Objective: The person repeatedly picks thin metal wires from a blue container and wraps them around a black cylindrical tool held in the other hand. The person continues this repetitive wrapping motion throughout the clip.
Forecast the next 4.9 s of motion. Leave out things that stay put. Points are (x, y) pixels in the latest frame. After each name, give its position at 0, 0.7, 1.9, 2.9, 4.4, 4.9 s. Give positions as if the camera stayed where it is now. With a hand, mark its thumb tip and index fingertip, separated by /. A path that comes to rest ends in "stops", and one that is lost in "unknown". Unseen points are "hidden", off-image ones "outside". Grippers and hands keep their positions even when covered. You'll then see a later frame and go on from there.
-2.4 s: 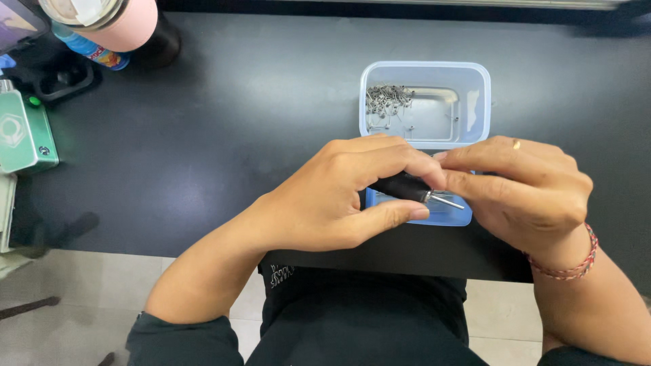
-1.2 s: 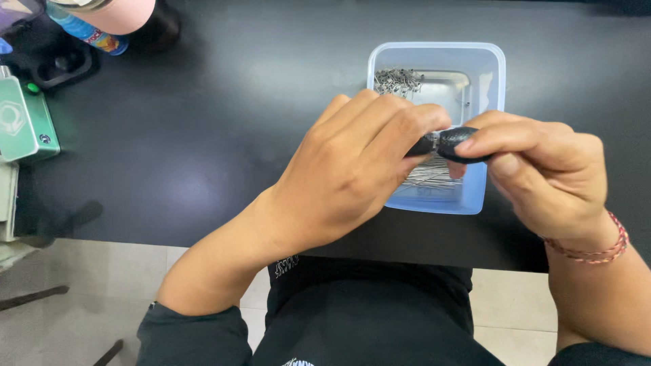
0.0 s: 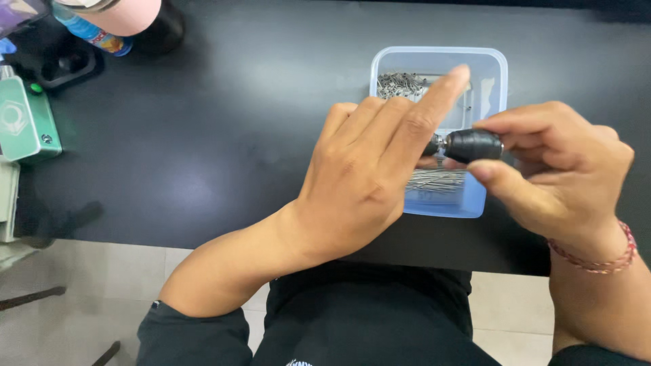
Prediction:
black coiling tool with metal rod: (430, 146) (410, 150) (423, 154) (397, 134) (423, 172) (409, 135)
black oval winding cap: (473, 146) (480, 161) (487, 156) hidden hidden (494, 156)
thin metal wire: (440, 148) hidden (452, 164) hidden hidden hidden
thin metal wire: hidden hidden hidden hidden (463, 179) (436, 73)
left hand: (428, 131)/(452, 105) (399, 139)/(478, 118) (438, 167)/(456, 100) (411, 150)/(436, 87) (441, 193)/(456, 169) (412, 144)/(427, 129)
right hand: (458, 159)/(488, 122) (507, 122)/(492, 211) (464, 161)/(455, 156) (423, 191)/(442, 185) (458, 164)/(456, 169) (490, 166)/(496, 161)

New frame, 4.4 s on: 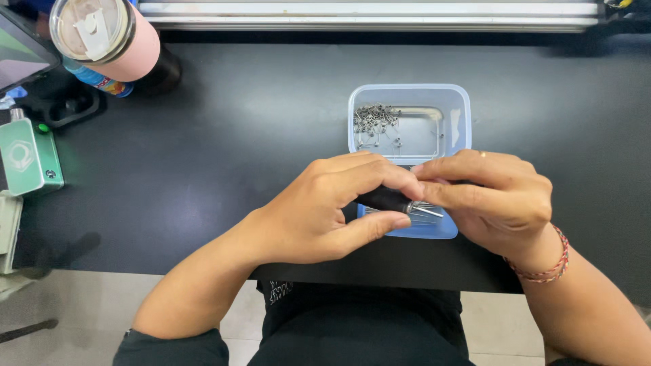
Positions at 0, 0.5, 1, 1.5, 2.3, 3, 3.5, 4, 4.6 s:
black coiling tool with metal rod: (387, 200) (376, 166) (375, 160) (382, 169) (372, 168) (393, 176) (392, 177) (374, 155) (357, 132)
black oval winding cap: hidden (455, 183) (438, 164) (417, 166) (434, 172) (436, 172) (436, 175) (440, 179) hidden
thin metal wire: (424, 205) (396, 114) (385, 121) (388, 133) (421, 177) (408, 173) (407, 174) hidden hidden
left hand: (403, 219)/(415, 197) (380, 174)/(391, 161) (377, 167)/(387, 148) (374, 168)/(387, 156) (402, 164)/(409, 151) (402, 167)/(406, 113) (399, 166)/(410, 120) (384, 153)/(416, 122) (358, 139)/(372, 93)
right hand: (422, 191)/(421, 196) (454, 191)/(456, 188) (444, 177)/(449, 160) (426, 172)/(422, 160) (469, 166)/(426, 155) (428, 181)/(440, 149) (430, 183)/(439, 153) (424, 196)/(447, 158) (413, 210)/(429, 219)

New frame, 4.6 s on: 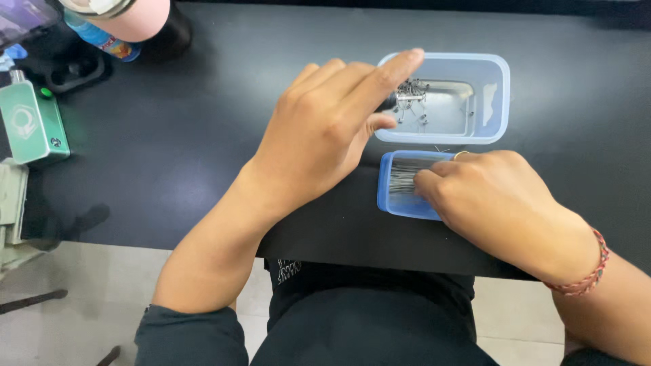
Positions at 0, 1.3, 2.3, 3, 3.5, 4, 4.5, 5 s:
black coiling tool with metal rod: (389, 102) (424, 174) (426, 141) (412, 139) (412, 140) (410, 141) (413, 144) (400, 150)
black oval winding cap: hidden hidden (464, 141) (473, 150) (472, 152) (473, 154) (474, 157) (504, 157)
thin metal wire: hidden (482, 118) (441, 103) (456, 160) hidden hidden hidden hidden
left hand: (387, 111)/(413, 54) (443, 199)/(466, 177) (422, 148)/(442, 127) (415, 126)/(452, 120) (416, 135)/(454, 127) (410, 134)/(452, 129) (417, 137)/(457, 131) (425, 176)/(440, 66)
right hand: (436, 191)/(453, 200) (480, 154)/(468, 159) (480, 149)/(471, 139) (512, 153)/(479, 107) (515, 131)/(474, 132) (505, 146)/(475, 135) (513, 136)/(475, 133) (469, 181)/(494, 151)

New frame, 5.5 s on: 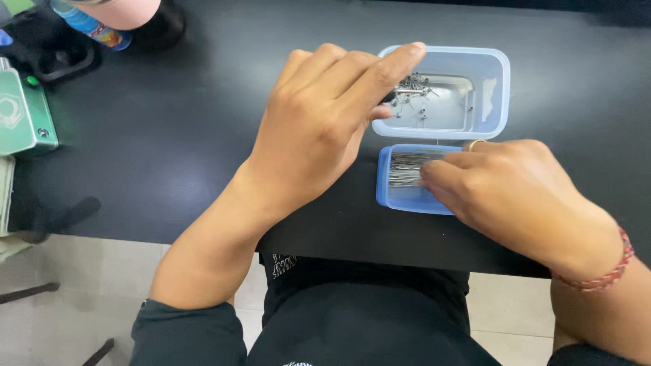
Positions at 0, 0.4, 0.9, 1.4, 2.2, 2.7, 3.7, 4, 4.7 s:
black coiling tool with metal rod: (389, 97) (393, 118) (413, 177) (420, 172) (425, 139) (451, 152) (442, 152) (410, 134) hidden
black oval winding cap: hidden hidden hidden hidden (462, 138) (480, 151) (481, 154) (477, 148) (474, 153)
thin metal wire: hidden hidden (456, 173) (469, 133) (435, 99) (457, 151) (453, 152) hidden hidden
left hand: (372, 89)/(411, 51) (387, 118)/(423, 79) (441, 214)/(445, 180) (439, 193)/(460, 174) (424, 134)/(439, 118) (449, 140)/(470, 117) (460, 142)/(473, 94) (404, 138)/(456, 125) (447, 137)/(471, 86)
right hand: (451, 179)/(465, 194) (434, 176)/(471, 192) (478, 175)/(457, 181) (469, 155)/(468, 162) (480, 149)/(481, 126) (496, 138)/(472, 163) (490, 152)/(479, 154) (486, 175)/(497, 146) (450, 169)/(478, 133)

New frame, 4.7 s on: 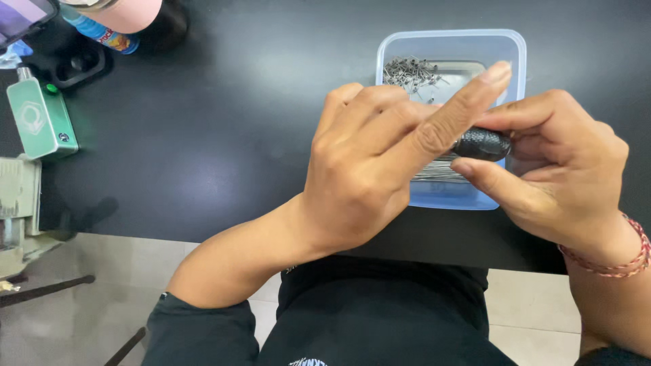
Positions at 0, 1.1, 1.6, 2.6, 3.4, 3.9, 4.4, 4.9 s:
black coiling tool with metal rod: hidden (402, 165) (419, 167) (412, 121) (422, 136) (430, 130) (426, 132) (419, 129)
black oval winding cap: (482, 144) hidden hidden (480, 120) (503, 139) (508, 139) (502, 143) (499, 142)
thin metal wire: hidden (454, 168) (447, 182) (437, 90) (463, 183) (467, 171) (467, 166) (463, 147)
left hand: (444, 131)/(470, 75) (420, 186)/(433, 170) (439, 203)/(456, 167) (414, 125)/(424, 107) (458, 127)/(484, 115) (447, 117)/(495, 92) (441, 123)/(490, 106) (418, 120)/(483, 116)
right hand: (457, 163)/(487, 123) (474, 144)/(471, 151) (464, 155)/(458, 156) (474, 140)/(498, 119) (513, 100)/(505, 197) (534, 91)/(522, 185) (521, 94)/(508, 197) (525, 93)/(506, 195)

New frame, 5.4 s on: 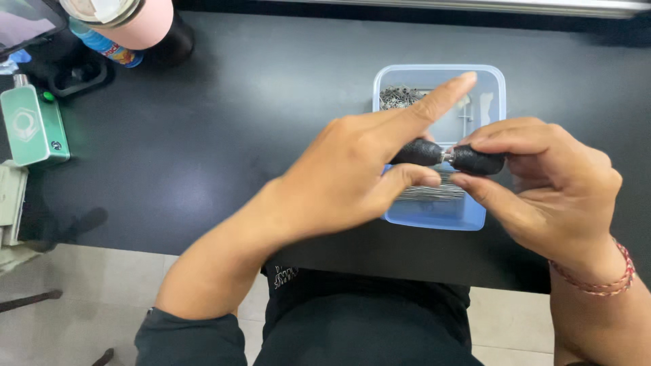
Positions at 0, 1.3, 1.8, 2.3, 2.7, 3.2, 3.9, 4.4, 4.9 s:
black coiling tool with metal rod: (418, 154) (421, 186) (421, 157) (432, 159) (438, 160) (419, 151) (451, 169) (452, 170) hidden
black oval winding cap: (478, 160) hidden (492, 175) (463, 161) (481, 161) (488, 162) (485, 170) (486, 172) (491, 173)
thin metal wire: hidden (445, 200) (430, 110) (444, 124) (450, 156) (472, 161) (457, 171) (456, 184) hidden
left hand: (429, 151)/(456, 70) (429, 209)/(448, 184) (423, 163)/(436, 149) (428, 160)/(438, 146) (460, 168)/(456, 142) (423, 141)/(465, 136) (486, 165)/(488, 99) (469, 156)/(487, 102) (413, 146)/(475, 134)
right hand: (455, 176)/(489, 138) (470, 158)/(452, 178) (498, 188)/(484, 178) (465, 180)/(475, 156) (503, 185)/(477, 148) (491, 205)/(527, 115) (503, 164)/(478, 159) (510, 152)/(484, 208) (465, 192)/(498, 148)

